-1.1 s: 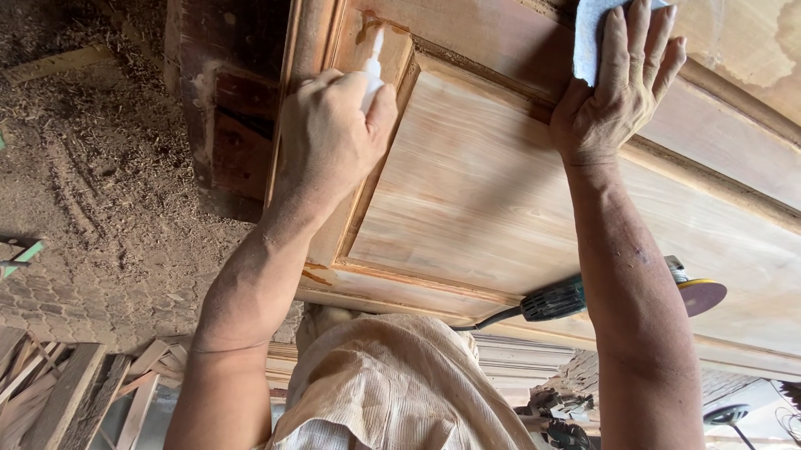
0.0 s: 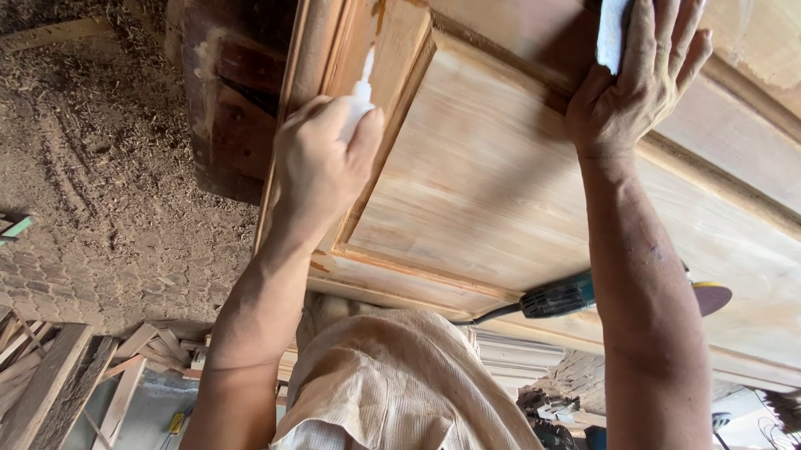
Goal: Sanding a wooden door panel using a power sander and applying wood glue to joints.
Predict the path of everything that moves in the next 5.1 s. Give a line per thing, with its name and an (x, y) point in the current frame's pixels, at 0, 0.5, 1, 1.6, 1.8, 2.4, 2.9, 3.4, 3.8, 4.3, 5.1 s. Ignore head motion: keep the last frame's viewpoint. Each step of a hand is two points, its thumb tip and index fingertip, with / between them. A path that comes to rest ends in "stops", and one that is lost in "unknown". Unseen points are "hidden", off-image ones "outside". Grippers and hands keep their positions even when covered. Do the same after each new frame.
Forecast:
small white glue bottle: (357, 112) (221, 303) (252, 363) (253, 397) (254, 407) outside outside outside outside outside (598, 416)
light blue sandpaper sheet: (616, 27) (431, 198) (327, 294) (385, 302) (367, 311) (449, 361) (463, 386) (513, 388) (548, 396) (688, 419) (633, 359)
left hand: (369, 105)/(362, 128) (229, 305)/(226, 332) (262, 368)/(265, 364) (263, 401)/(262, 396) (267, 409)/(263, 407) outside outside outside outside outside (606, 423)/(598, 411)
right hand: (613, 61)/outside (624, 20)/(613, 39) (343, 310)/(322, 287) (379, 322)/(383, 295) (381, 318)/(374, 306) (441, 366)/(436, 362) (463, 388)/(458, 385) (516, 397)/(507, 394) (550, 401)/(543, 400) (673, 421)/(690, 418) (631, 362)/(631, 356)

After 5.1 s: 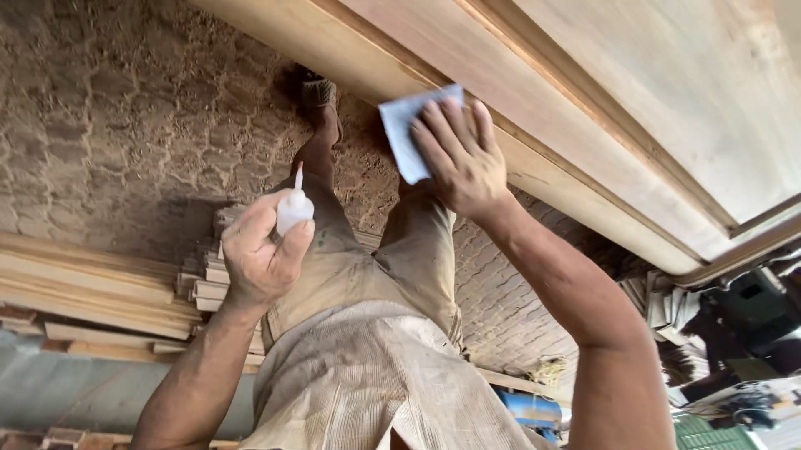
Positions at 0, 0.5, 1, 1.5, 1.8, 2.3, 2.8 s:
small white glue bottle: (295, 212) (338, 190) (355, 145) (419, 138) (410, 141) (409, 136) (371, 124)
light blue sandpaper sheet: (417, 129) (429, 139) (379, 103) (486, 161) (485, 164) (485, 162) (425, 133)
left hand: (310, 226)/(302, 207) (348, 195)/(339, 210) (373, 156)/(354, 170) (438, 138)/(409, 164) (428, 140)/(405, 163) (427, 136)/(407, 158) (384, 121)/(370, 153)
right hand: (417, 144)/(408, 115) (429, 152)/(417, 124) (398, 142)/(382, 105) (501, 198)/(480, 157) (497, 203)/(481, 156) (502, 201)/(482, 156) (435, 145)/(425, 119)

